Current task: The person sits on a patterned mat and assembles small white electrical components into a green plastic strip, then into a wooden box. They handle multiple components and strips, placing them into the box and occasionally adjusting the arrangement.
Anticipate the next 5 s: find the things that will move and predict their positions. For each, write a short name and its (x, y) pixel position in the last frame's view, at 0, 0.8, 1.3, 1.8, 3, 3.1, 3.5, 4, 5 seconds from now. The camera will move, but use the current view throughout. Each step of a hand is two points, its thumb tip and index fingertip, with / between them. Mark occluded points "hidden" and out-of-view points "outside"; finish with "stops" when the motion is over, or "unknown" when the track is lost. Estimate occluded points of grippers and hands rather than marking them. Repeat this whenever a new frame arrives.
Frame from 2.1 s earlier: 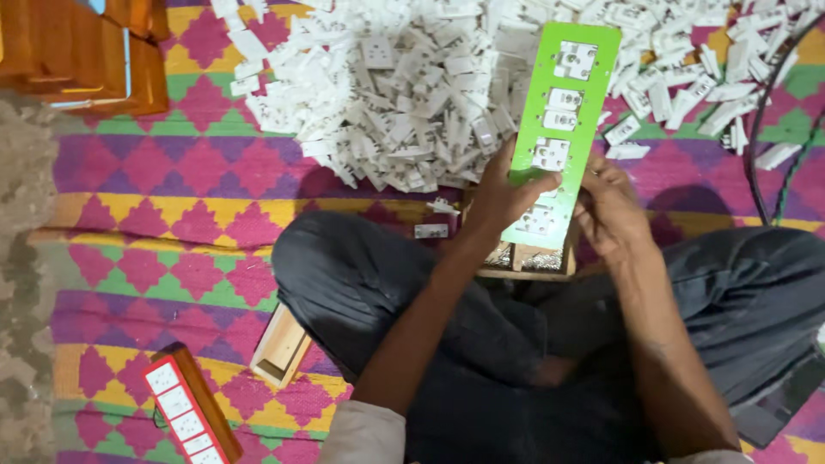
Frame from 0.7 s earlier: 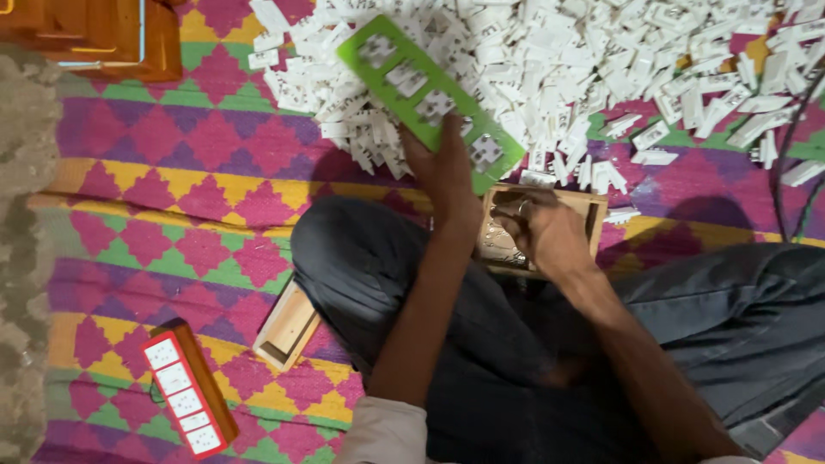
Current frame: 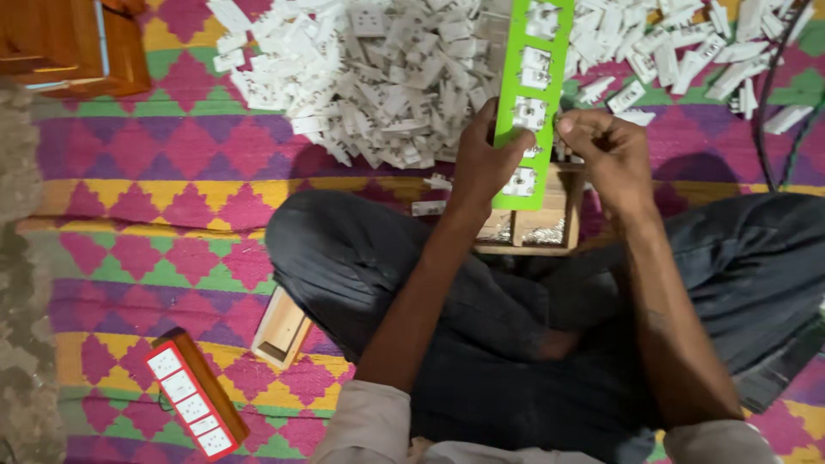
green plastic strip with white sockets: (532, 93) (530, 108) (467, 93) (491, 102) (562, 141) (556, 140) (557, 145) (514, 123) (548, 187)
left hand: (528, 131)/(524, 105) (528, 139)/(524, 111) (481, 104)/(455, 74) (513, 95)/(498, 81) (568, 165)/(555, 110) (567, 166)/(555, 107) (569, 174)/(568, 126) (532, 140)/(517, 116) (574, 202)/(551, 175)
right hand: (566, 123)/(560, 123) (545, 139)/(558, 129) (520, 198)/(508, 185) (514, 227)/(509, 217) (583, 130)/(557, 124) (598, 122)/(559, 122) (617, 109)/(596, 140) outside outside/(798, 377)

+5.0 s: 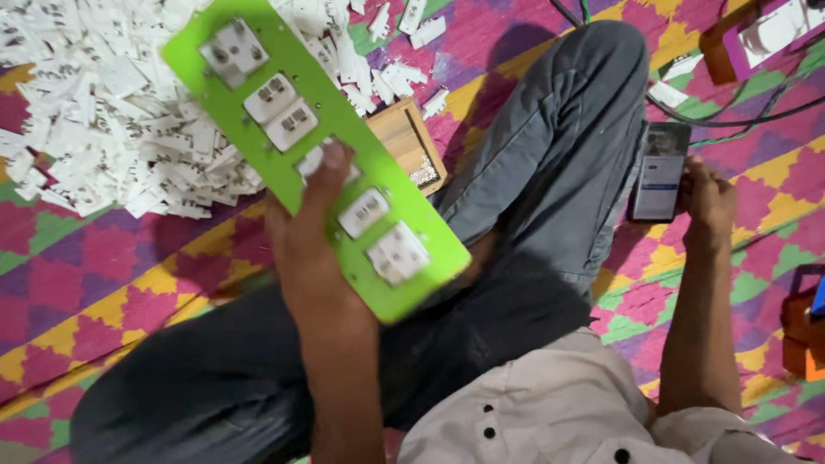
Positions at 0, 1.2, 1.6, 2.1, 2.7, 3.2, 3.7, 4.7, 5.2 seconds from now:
green plastic strip with white sockets: (317, 155) (369, 134) (358, 147) (312, 161) (361, 152) (379, 141) (368, 148) (283, 158) (354, 141)
left hand: (337, 158)/(323, 140) (362, 122)/(370, 122) (349, 125)/(364, 139) (300, 145)/(299, 137) (366, 149)/(367, 136) (389, 145)/(377, 128) (367, 148)/(375, 132) (287, 157)/(275, 143) (352, 152)/(354, 130)
right hand: (699, 155)/(683, 168) (398, 121)/(385, 126) (392, 105)/(388, 129) (440, 173)/(435, 165) (426, 174)/(420, 165) (399, 129)/(397, 129) (384, 143)/(394, 121) (382, 204)/(366, 190) (373, 102)/(363, 102)

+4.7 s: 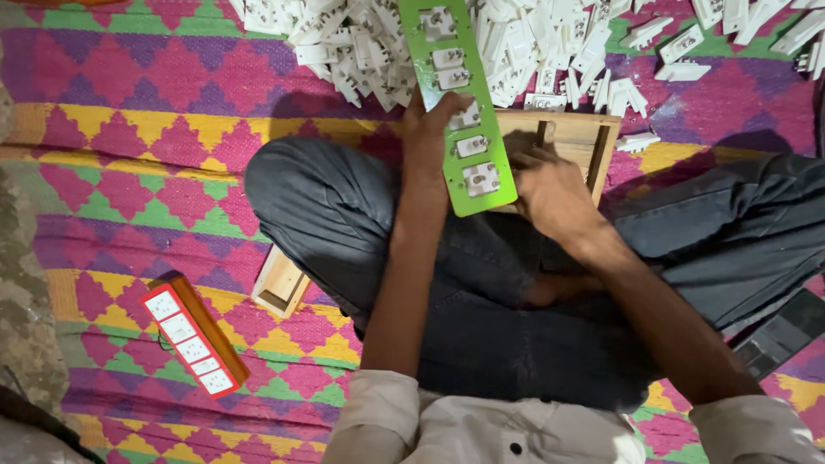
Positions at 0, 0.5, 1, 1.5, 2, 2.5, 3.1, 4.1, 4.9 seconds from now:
green plastic strip with white sockets: (456, 98) (534, 126) (552, 134) (557, 134) (548, 139) (537, 150) (517, 168) (513, 146) (497, 154)
left hand: (462, 100)/(457, 79) (531, 136)/(541, 116) (552, 152)/(561, 109) (557, 150)/(543, 88) (552, 145)/(527, 90) (549, 151)/(559, 105) (537, 170)/(548, 131) (525, 158)/(533, 115) (501, 150)/(505, 118)
right hand: (508, 197)/(502, 175) (580, 102)/(567, 95) (586, 115)/(567, 106) (627, 93)/(589, 96) (613, 91)/(584, 92) (585, 114)/(562, 113) (568, 131)/(540, 138) (575, 114)/(543, 116) (682, 219)/(675, 214)

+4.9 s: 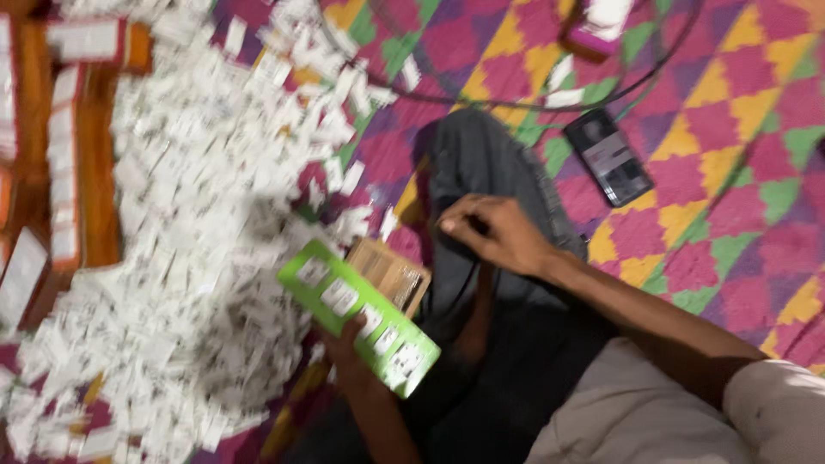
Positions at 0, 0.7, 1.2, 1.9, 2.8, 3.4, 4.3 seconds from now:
green plastic strip with white sockets: (360, 318) (344, 327) (340, 328) (344, 332) (346, 318) (326, 340) (327, 344)
wooden box with blue faceplate: hidden hidden hidden hidden (229, 185) (224, 261) (238, 265)
wooden box with red faceplate: hidden hidden hidden hidden (221, 158) (258, 190) (258, 190)
left hand: (354, 318)/(338, 297) (342, 329)/(336, 309) (338, 331)/(332, 315) (344, 331)/(330, 313) (338, 315)/(327, 303) (321, 338)/(304, 341) (314, 343)/(303, 333)
right hand: (452, 223)/(452, 219) (629, 132)/(619, 124) (795, 163)/(801, 153) (792, 197)/(813, 178) (283, 216)/(275, 142) (285, 288)/(271, 222) (317, 288)/(313, 213)

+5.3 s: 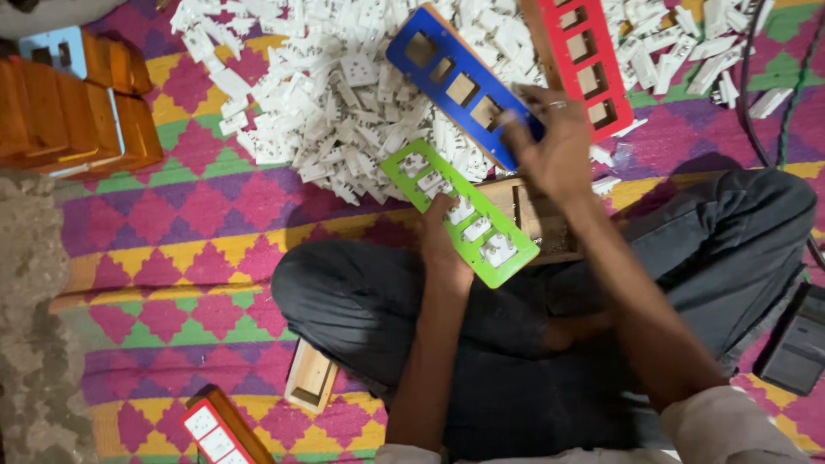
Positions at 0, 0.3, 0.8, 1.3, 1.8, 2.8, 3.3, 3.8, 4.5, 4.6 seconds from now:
green plastic strip with white sockets: (459, 213) (461, 214) (463, 213) (454, 220) (438, 220) (485, 212) (486, 208) (480, 218) (456, 206) (456, 204)
wooden box with blue faceplate: (467, 88) (464, 79) (582, 35) (706, 159) outside (634, 69) (448, 55) (297, 43) hidden hidden
wooden box with red faceplate: (580, 54) (580, 54) (561, 52) (663, 157) outside (592, 100) (464, 67) (329, 31) stops
left hand: (451, 202)/(455, 192) (454, 201)/(458, 191) (457, 201)/(461, 191) (446, 210)/(457, 196) (436, 210)/(443, 193) (483, 197)/(477, 185) (485, 191)/(478, 180) (477, 210)/(476, 198) (453, 198)/(450, 192) (455, 198)/(454, 192)
right hand: (501, 117)/(526, 89) (481, 147)/(520, 88) (559, 112)/(647, 19) (685, 232)/(691, 190) outside (596, 171)/(683, 75) unknown

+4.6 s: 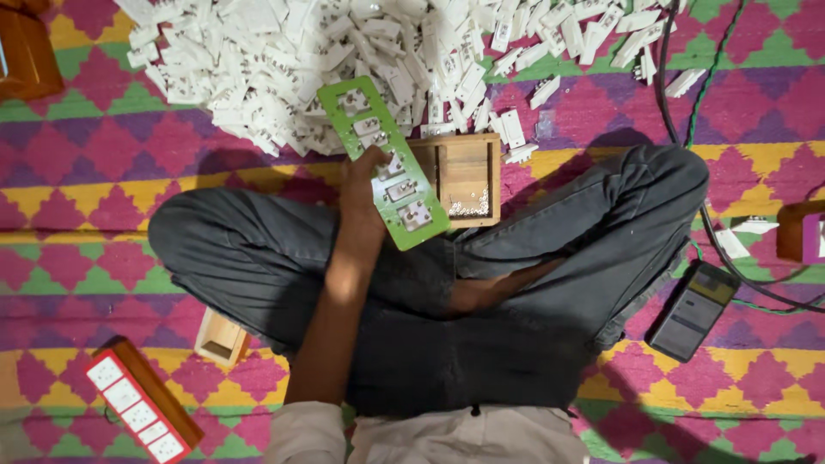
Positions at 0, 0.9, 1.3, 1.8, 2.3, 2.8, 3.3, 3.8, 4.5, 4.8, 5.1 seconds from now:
green plastic strip with white sockets: (383, 162) (386, 166) (389, 174) (422, 170) (419, 151) (475, 171) (478, 170) (479, 164) (481, 183) (479, 187) (472, 186)
second wooden box with blue faceplate: hidden outside outside (700, 250) (340, 13) (399, 64) stops
left hand: (381, 155)/(382, 150) (385, 159)/(390, 156) (386, 166)/(394, 161) (420, 161)/(422, 150) (431, 169)/(418, 136) (473, 195)/(463, 162) (478, 189)/(466, 149) (480, 176)/(476, 160) (489, 185)/(479, 145) (487, 192)/(477, 148) (483, 184)/(476, 152)
right hand: (687, 294)/(723, 281) (723, 427)/(777, 419) (677, 409)/(729, 399) (620, 301)/(691, 256) (407, 54)/outside (501, 152)/(491, 149) (503, 142)/(480, 145) (515, 141)/(487, 143) (507, 160)/(501, 156) (517, 155)/(515, 178) (504, 160)/(495, 165)

